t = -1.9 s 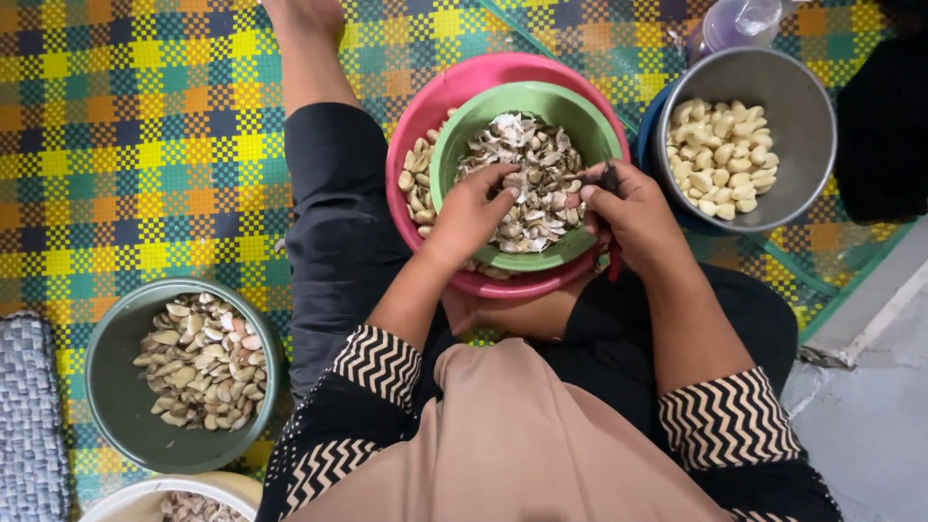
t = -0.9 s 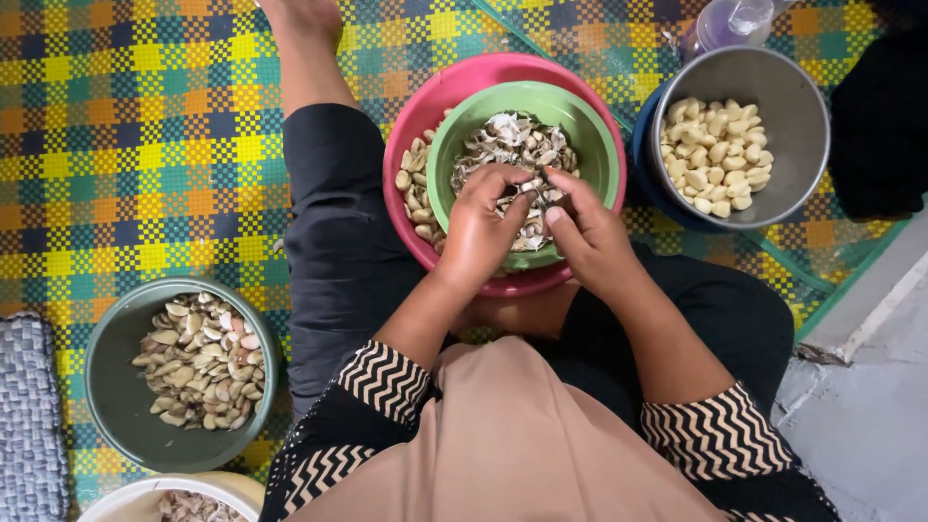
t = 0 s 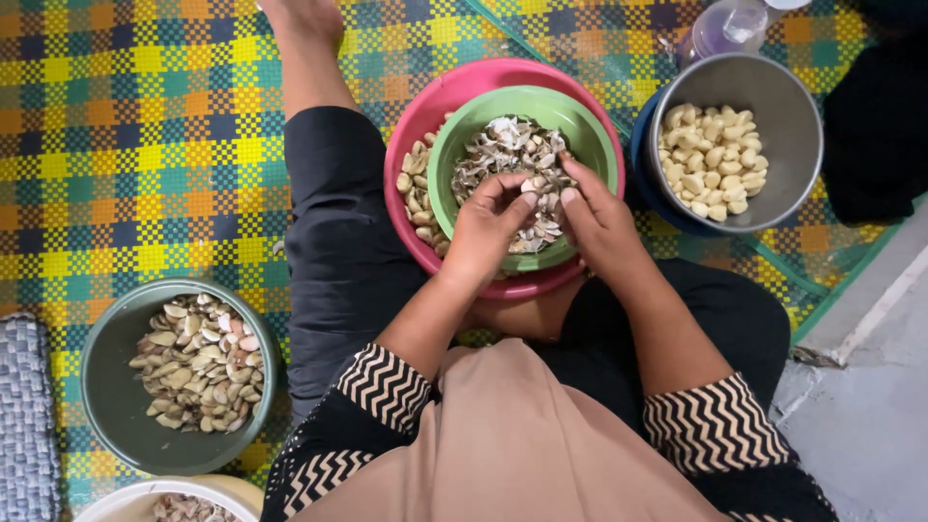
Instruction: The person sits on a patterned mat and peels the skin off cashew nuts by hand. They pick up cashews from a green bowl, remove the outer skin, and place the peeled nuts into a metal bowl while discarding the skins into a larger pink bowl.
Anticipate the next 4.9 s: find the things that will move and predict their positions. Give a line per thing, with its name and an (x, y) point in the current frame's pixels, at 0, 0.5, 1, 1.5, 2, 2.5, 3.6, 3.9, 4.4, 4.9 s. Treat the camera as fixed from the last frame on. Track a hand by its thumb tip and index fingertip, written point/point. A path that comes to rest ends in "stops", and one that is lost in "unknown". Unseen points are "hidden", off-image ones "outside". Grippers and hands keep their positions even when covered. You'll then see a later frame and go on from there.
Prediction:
small red-handled knife: (564, 183) (560, 192) (563, 205) (547, 205) (554, 198) (554, 191) (546, 209) (546, 206) stops
left hand: (533, 198)/(527, 178) (528, 199)/(529, 181) (508, 190)/(510, 171) (516, 196)/(525, 183) (519, 188)/(531, 178) (532, 197)/(540, 184) (515, 185)/(523, 165) (517, 186)/(526, 168) (521, 185)/(527, 165) (538, 203)/(531, 166)
right hand: (571, 196)/(562, 162) (570, 195)/(559, 164) (568, 195)/(551, 168) (548, 211)/(537, 178) (567, 201)/(547, 179) (564, 199)/(554, 170) (541, 217)/(537, 179) (543, 213)/(536, 180) (549, 210)/(538, 176) (552, 208)/(543, 177)

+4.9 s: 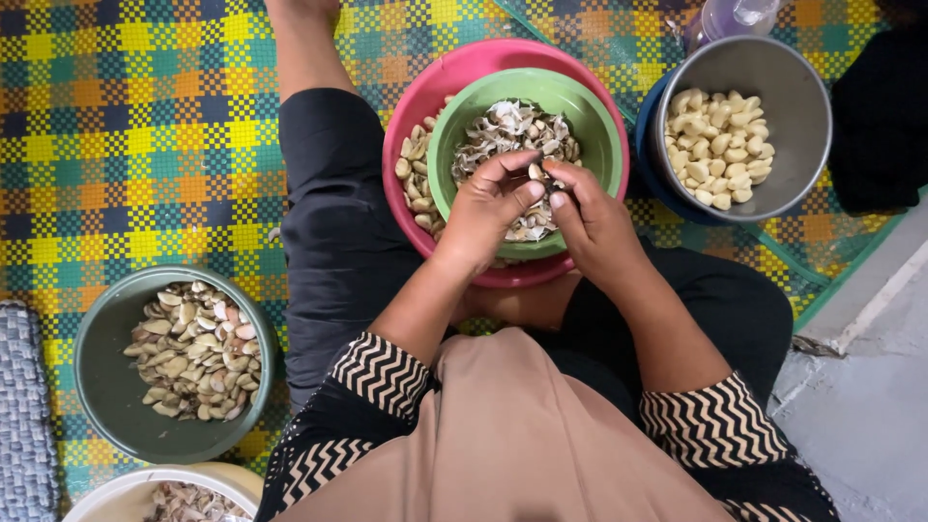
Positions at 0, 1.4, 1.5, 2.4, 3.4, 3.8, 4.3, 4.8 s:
small red-handled knife: (555, 188) (549, 184) (550, 185) (557, 180) (550, 178) (558, 174) (571, 175) (553, 188)
cashew nut: (535, 171) (528, 171) (529, 171) (514, 165) (528, 169) (523, 171) (525, 171) (532, 175)
left hand: (540, 189)/(533, 150) (527, 180)/(522, 157) (530, 181)/(522, 158) (514, 172)/(511, 154) (526, 177)/(525, 155) (523, 180)/(521, 154) (520, 181)/(520, 153) (532, 186)/(532, 152)
right hand: (556, 193)/(546, 162) (554, 193)/(541, 163) (559, 189)/(542, 164) (557, 188)/(548, 160) (559, 184)/(545, 153) (568, 187)/(555, 151) (568, 189)/(564, 152) (561, 195)/(548, 170)

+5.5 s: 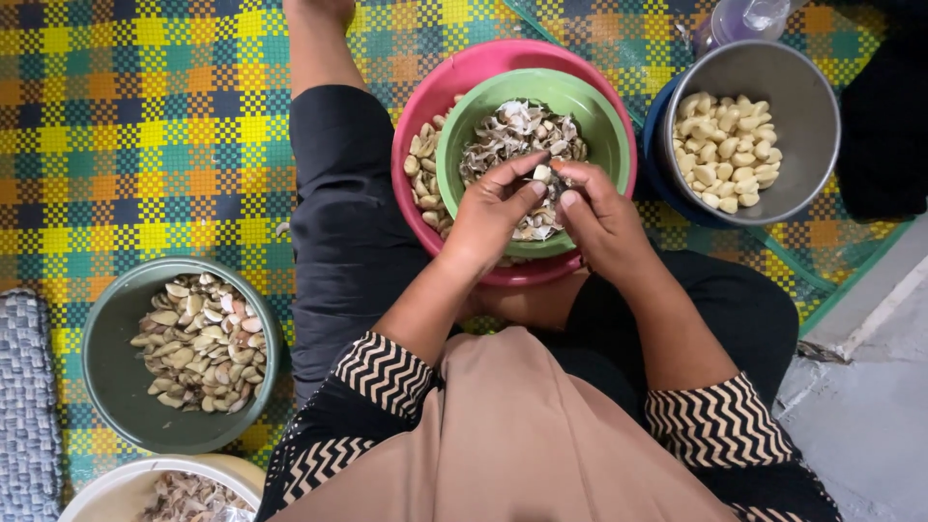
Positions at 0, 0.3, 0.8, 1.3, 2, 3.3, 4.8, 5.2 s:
small red-handled knife: (558, 187) (563, 188) (561, 188) (561, 189) (565, 189) (562, 188) hidden (591, 204)
left hand: (542, 185)/(542, 151) (544, 186)/(544, 152) (540, 182)/(540, 152) (542, 183)/(537, 141) (541, 185)/(535, 140) (537, 178)/(533, 152) (516, 168)/(518, 143) (705, 65)/outside
right hand: (570, 191)/(556, 165) (568, 201)/(558, 169) (574, 195)/(558, 167) (568, 201)/(559, 168) (579, 192)/(565, 165) (579, 193)/(562, 166) (543, 225)/(551, 199) (581, 213)/(585, 182)

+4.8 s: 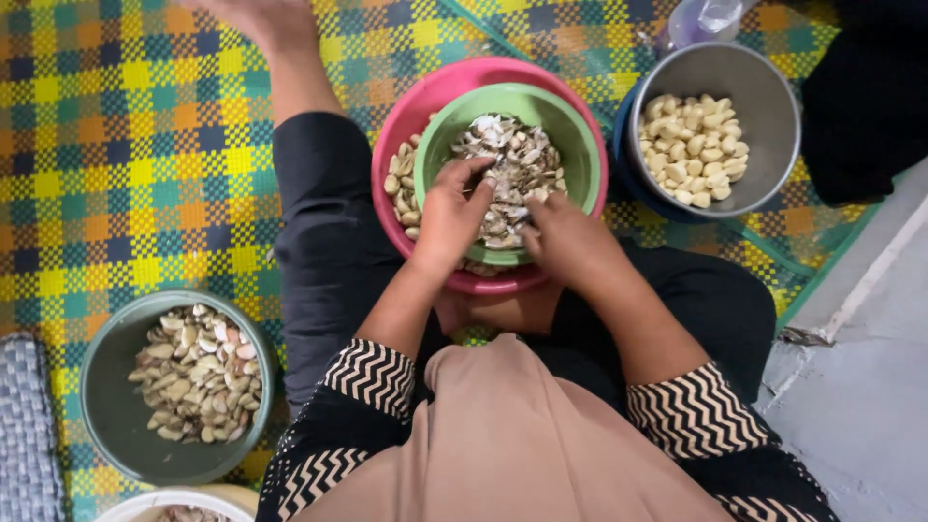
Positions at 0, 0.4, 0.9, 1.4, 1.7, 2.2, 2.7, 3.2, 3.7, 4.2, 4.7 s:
small red-handled knife: hidden (566, 210) (595, 184) (589, 178) (591, 182) (590, 182) (593, 176) (557, 183) stops
left hand: (490, 180)/(490, 157) (648, 73)/(668, 0) (514, 202)/(539, 183) (485, 197)/(497, 199) (493, 221)/(497, 217) (506, 178)/(510, 177) (531, 163)/(534, 149) (530, 174)/(526, 154) (529, 179)/(527, 161) (540, 189)/(528, 158) (532, 182)/(525, 150)
right hand: (521, 233)/(528, 208) (557, 219)/(559, 189) (581, 192)/(586, 165) (577, 180)/(581, 166) (579, 187)/(584, 172) (577, 186)/(583, 167) (568, 179)/(579, 168) (558, 198)/(552, 160) (560, 190)/(552, 160) (554, 200)/(551, 160) (558, 195)/(554, 144)

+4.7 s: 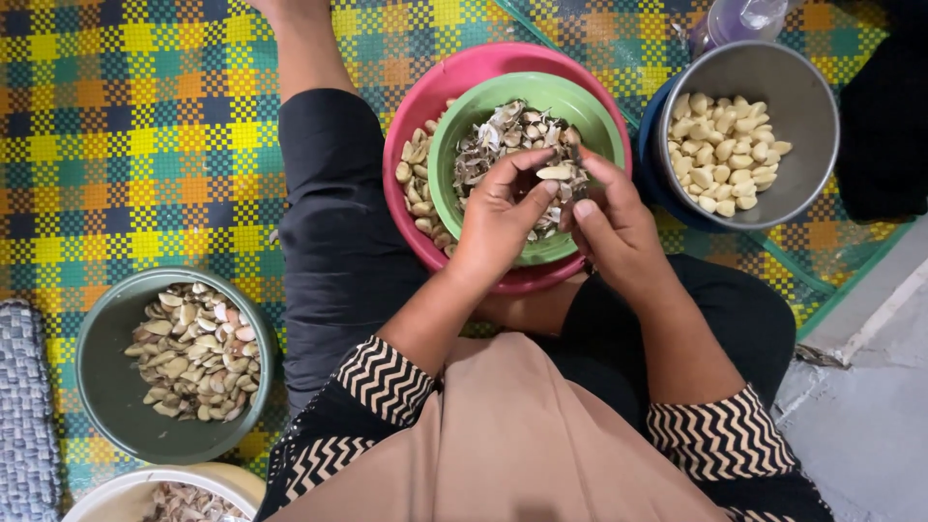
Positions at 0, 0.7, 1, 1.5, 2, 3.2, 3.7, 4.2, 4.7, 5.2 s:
small red-handled knife: (581, 186) (572, 192) (571, 191) (568, 194) (571, 194) (578, 191) (586, 187) (574, 192) (585, 190) (602, 185)
cashew nut: (555, 173) (548, 171) (549, 173) (544, 174) (543, 173) (552, 177) (553, 176) (551, 179) (542, 176) (418, 141)
left hand: (553, 184)/(548, 150) (541, 179)/(544, 149) (546, 181)/(547, 151) (535, 179)/(541, 153) (542, 186)/(542, 151) (545, 189)/(543, 159) (540, 183)/(539, 166) (541, 183)/(538, 163) (537, 189)/(530, 154) (421, 152)/(401, 114)
right hand: (581, 201)/(582, 146) (569, 207)/(572, 164) (569, 206)/(569, 171) (568, 214)/(567, 170) (584, 208)/(569, 175) (569, 208)/(571, 172) (584, 202)/(582, 163) (577, 200)/(567, 170) (585, 202)/(574, 164) (602, 175)/(591, 155)

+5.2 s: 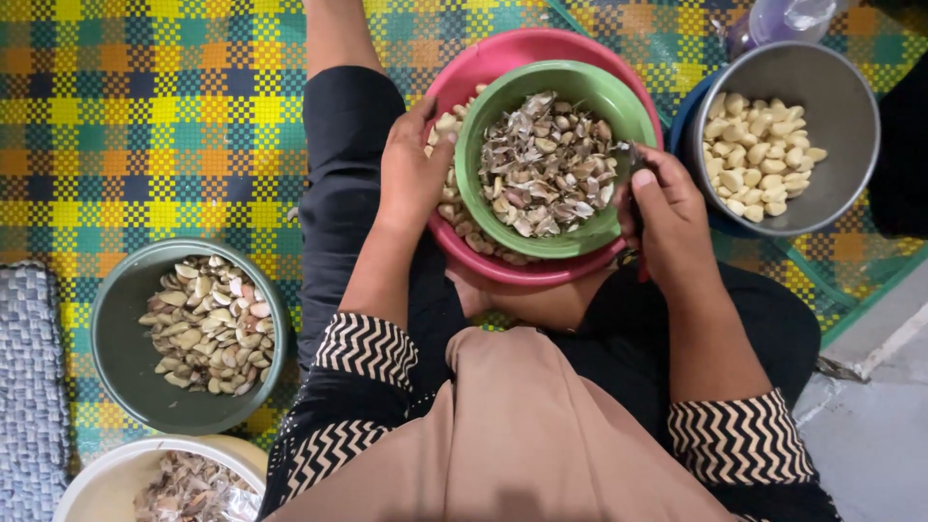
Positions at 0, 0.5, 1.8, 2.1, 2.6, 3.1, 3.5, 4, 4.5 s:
small red-handled knife: (637, 181) (648, 174) (653, 160) (618, 131) (588, 129) (584, 131) (587, 129) (616, 138) (633, 123)
cashew nut: hidden hidden hidden (546, 127) (559, 110) (566, 111) (562, 102) (568, 113) (598, 128)
left hand: (449, 136)/(431, 96) (564, 304)/(581, 302) (552, 143)/(561, 130) (539, 145)/(548, 106) (567, 121)/(566, 94) (561, 121)/(564, 97) (553, 116)/(557, 96) (555, 118)/(558, 102) (568, 137)/(581, 125)
right hand: (639, 171)/(626, 149) (659, 157)/(648, 138) (661, 143)/(647, 128) (624, 132)/(615, 107) (595, 141)/(589, 113) (588, 143)/(586, 111) (597, 133)/(585, 113) (593, 143)/(599, 127) (618, 123)/(619, 122)

